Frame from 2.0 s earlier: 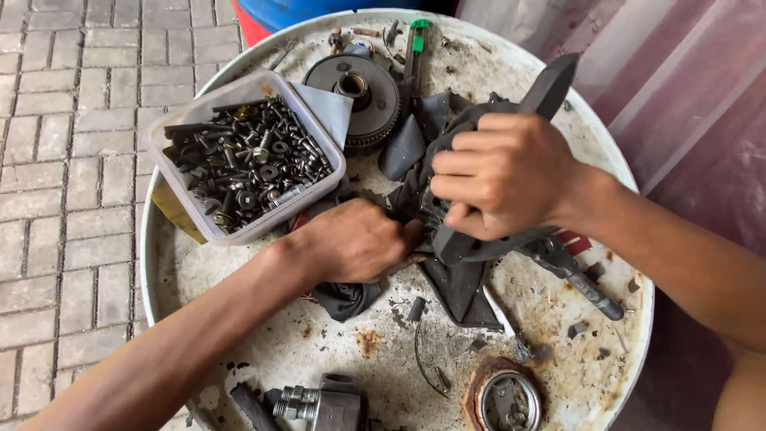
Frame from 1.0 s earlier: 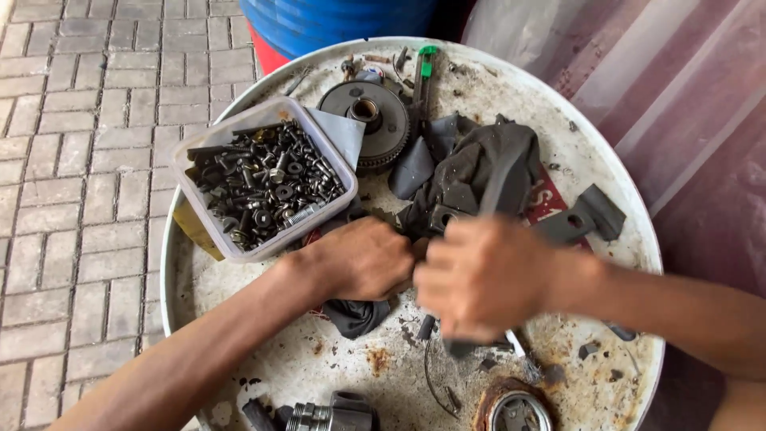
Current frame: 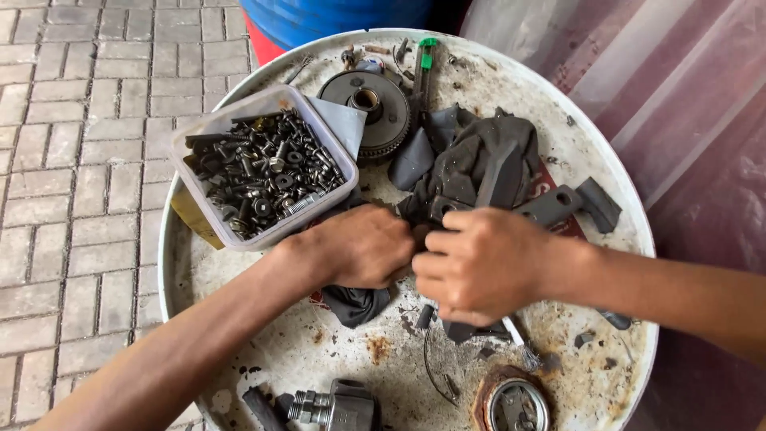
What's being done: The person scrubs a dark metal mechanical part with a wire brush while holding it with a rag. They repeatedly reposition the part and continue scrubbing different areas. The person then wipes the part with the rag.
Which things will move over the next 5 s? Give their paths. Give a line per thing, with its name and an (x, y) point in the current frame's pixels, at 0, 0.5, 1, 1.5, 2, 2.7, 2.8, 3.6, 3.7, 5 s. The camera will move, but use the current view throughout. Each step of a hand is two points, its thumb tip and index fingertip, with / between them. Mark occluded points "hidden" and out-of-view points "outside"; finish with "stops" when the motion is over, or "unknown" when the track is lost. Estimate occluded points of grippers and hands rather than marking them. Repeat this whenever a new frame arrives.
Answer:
black-handled wire brush: (485, 239) (511, 158) (496, 232) (566, 179) (558, 215) (559, 198) (558, 197) (476, 213) (485, 195) (474, 220)
curved metal bracket with holes: (539, 213) (540, 212) (542, 212) (488, 242) (496, 236) (496, 224) (493, 224) (565, 203) stops
left hand: (407, 264)/(380, 276) (431, 259)/(387, 261) (411, 261)/(379, 271) (433, 261)/(417, 258) (433, 249)/(401, 260) (432, 254)/(410, 250) (430, 253)/(415, 252) (403, 260)/(382, 264) (399, 260)/(378, 268) (401, 253)/(377, 266)
right hand: (424, 288)/(454, 279) (439, 210)/(478, 212) (435, 289)/(463, 282) (559, 162)/(551, 183) (480, 255)/(491, 222) (483, 231)/(508, 223) (483, 229)/(504, 222) (439, 271)/(455, 260) (444, 263)/(456, 241) (428, 279)/(448, 269)

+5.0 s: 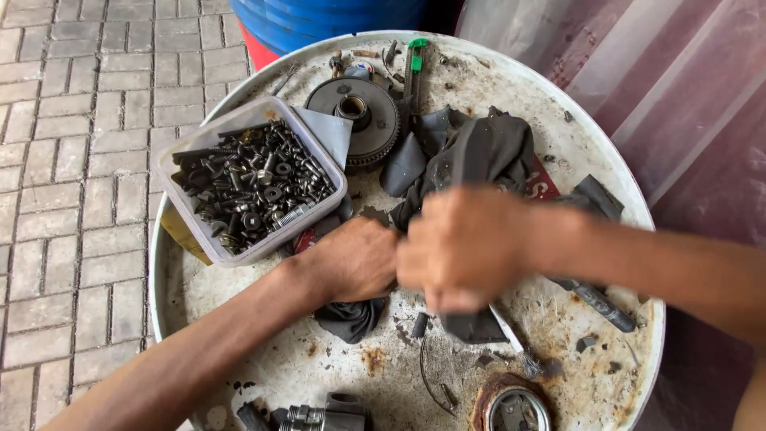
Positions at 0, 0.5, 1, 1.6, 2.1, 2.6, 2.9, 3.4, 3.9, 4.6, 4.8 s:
black-handled wire brush: (467, 227) (474, 228) (468, 161) (477, 157) (455, 234) (486, 165) (602, 233) (554, 167) (545, 161) (539, 164) (531, 185)
curved metal bracket with holes: (563, 206) (531, 219) (501, 232) (500, 241) (541, 208) (495, 238) (499, 229) (504, 236) (518, 224) (522, 223) (489, 238)
left hand: (397, 261)/(372, 275) (396, 252)/(375, 259) (415, 255)/(400, 252) (409, 258)/(404, 247) (402, 255)/(372, 275) (411, 248)/(383, 267) (418, 249)/(397, 262) (424, 261)/(396, 264) (439, 247)/(395, 255) (434, 263)/(401, 247) (422, 261)/(403, 243)
right hand: (421, 290)/(441, 279) (434, 269)/(450, 261) (424, 210)/(453, 214) (433, 201)/(458, 208) (412, 297)/(435, 282) (436, 204)/(457, 204) (597, 238)/(582, 236) (507, 187)/(520, 182) (507, 154)/(518, 164) (501, 160)/(510, 168) (493, 195)/(499, 196)

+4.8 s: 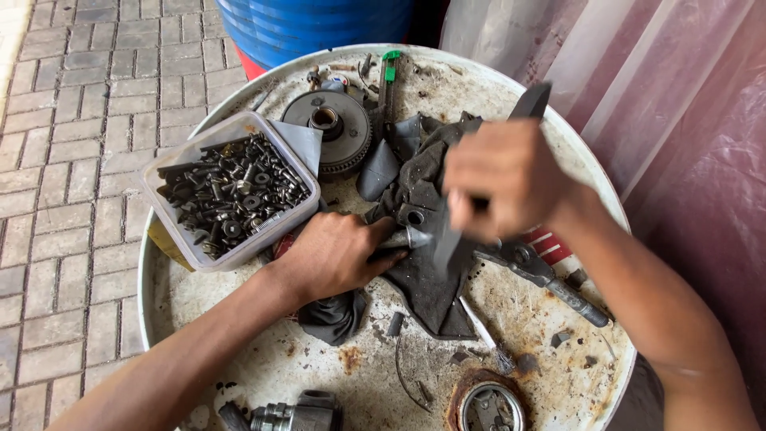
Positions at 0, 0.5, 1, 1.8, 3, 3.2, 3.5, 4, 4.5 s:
black-handled wire brush: (488, 182) (423, 236) (459, 147) (432, 225) (427, 226) (443, 154) (458, 159) (432, 225) (433, 196)
curved metal bracket with holes: (461, 236) (507, 208) (465, 235) (519, 204) (519, 203) (480, 233) (478, 239) hidden hidden
left hand: (396, 260)/(379, 244) (375, 257)/(355, 264) (397, 245)/(367, 255) (363, 245)/(352, 267) (368, 243)/(356, 266) (369, 238)/(357, 263) (389, 246)/(372, 252) (369, 245)/(361, 264) (363, 248)/(352, 267)
right hand: (452, 192)/(461, 194) (385, 288)/(392, 276) (400, 197)/(428, 203) (389, 301)/(405, 266) (383, 282)/(403, 269) (403, 196)/(427, 202) (426, 157)/(452, 166) (386, 295)/(400, 265) (394, 230)/(415, 240)

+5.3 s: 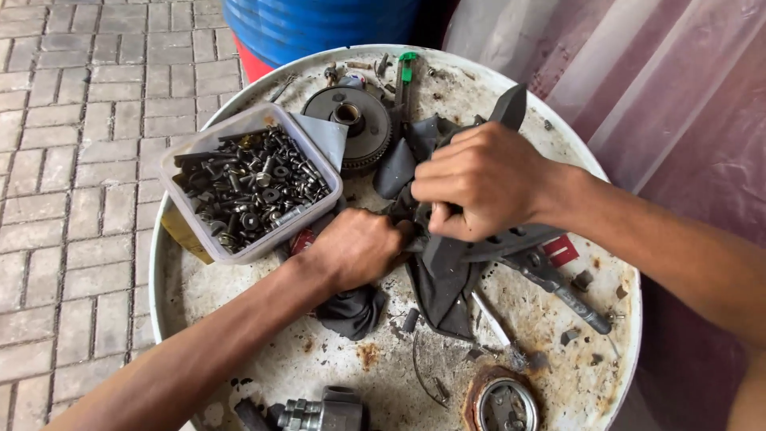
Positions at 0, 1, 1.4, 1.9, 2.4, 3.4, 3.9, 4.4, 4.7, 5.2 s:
black-handled wire brush: (475, 182) (525, 159) (528, 162) (540, 161) (517, 199) (486, 182) (487, 171) (506, 187) (506, 173) (471, 202)
curved metal bracket with holes: (503, 241) (503, 244) (506, 235) (514, 213) (478, 213) (513, 247) (509, 247) (454, 238) (456, 236) hidden
left hand: (386, 253)/(377, 256) (405, 248)/(401, 233) (425, 271)/(411, 248) (433, 233)/(420, 253) (433, 249)/(426, 263) (428, 245)/(414, 251) (436, 257)/(425, 270) (431, 247)/(424, 257) (431, 261)/(429, 259) (415, 279)/(394, 283)
right hand: (439, 203)/(447, 201) (505, 136)/(511, 153) (506, 140)/(513, 157) (521, 132)/(523, 155) (487, 199)/(480, 206) (440, 215)/(474, 227) (442, 203)/(465, 215) (476, 199)/(490, 214) (456, 209)/(479, 219) (435, 241)/(454, 234)

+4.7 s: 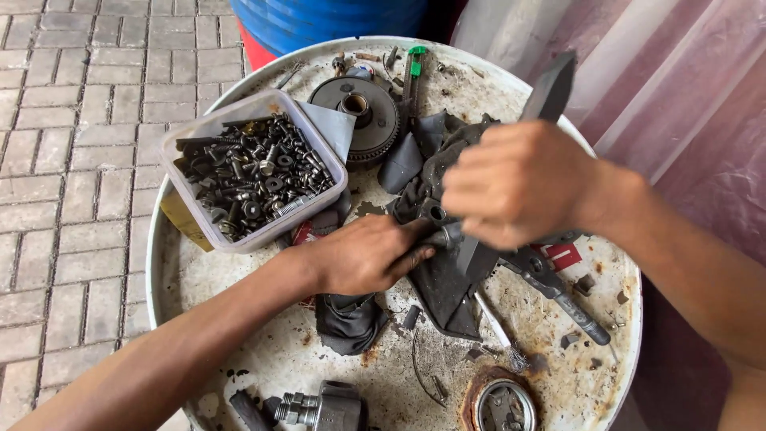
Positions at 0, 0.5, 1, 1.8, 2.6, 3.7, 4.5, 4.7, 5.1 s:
black-handled wire brush: (515, 170) (478, 199) (482, 219) (490, 222) (499, 219) (481, 227) (533, 135) (555, 147) (496, 171)
curved metal bracket with holes: (461, 233) hidden hidden hidden hidden hidden (503, 234) stops
left hand: (434, 258)/(432, 255) (417, 275)/(395, 279) (416, 269)/(396, 275) (423, 265)/(400, 274) (424, 265)/(403, 277) (397, 269)/(387, 277) (428, 258)/(431, 246) (431, 257)/(433, 236) (429, 256)/(398, 260)
right hand: (463, 205)/(486, 217) (440, 237)/(459, 231) (439, 270)/(449, 259) (449, 256)/(475, 271) (438, 245)/(466, 263) (434, 263)/(458, 273) (476, 154)/(501, 178) (531, 134)/(552, 154) (431, 221)/(469, 224)

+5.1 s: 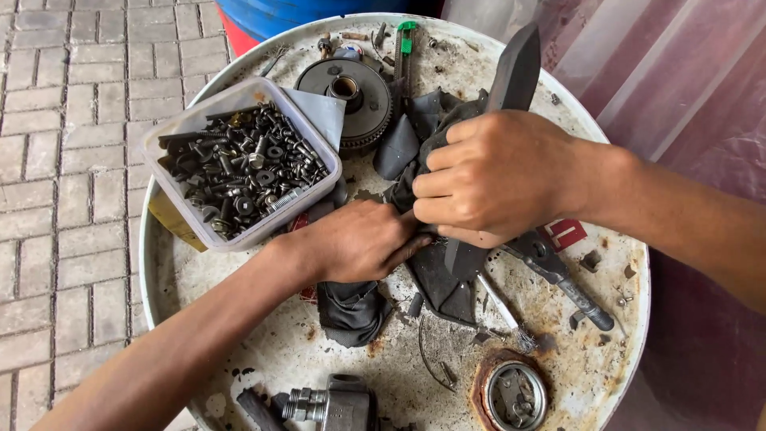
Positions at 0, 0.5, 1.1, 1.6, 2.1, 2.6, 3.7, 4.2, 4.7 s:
black-handled wire brush: (494, 153) (486, 133) (567, 151) (558, 179) (555, 155) (551, 154) (528, 198) (531, 199) (496, 210)
curved metal bracket with holes: (510, 220) (509, 225) (491, 203) (487, 208) (487, 197) (492, 195) (466, 252) (466, 229) (554, 194)
left hand: (428, 244)/(397, 250) (433, 253)/(428, 251) (431, 235)/(416, 249) (432, 240)/(420, 232) (430, 233)/(413, 239) (429, 219)/(420, 243) (441, 275)/(449, 245) (438, 229)/(430, 254) (430, 210)/(405, 255)
right hand: (429, 209)/(468, 210) (434, 176)/(475, 185) (562, 122)/(551, 147) (518, 191)/(530, 195) (520, 136)/(515, 157) (518, 133)/(512, 155) (486, 217)/(496, 229) (489, 215)/(503, 227) (438, 248)/(449, 246)

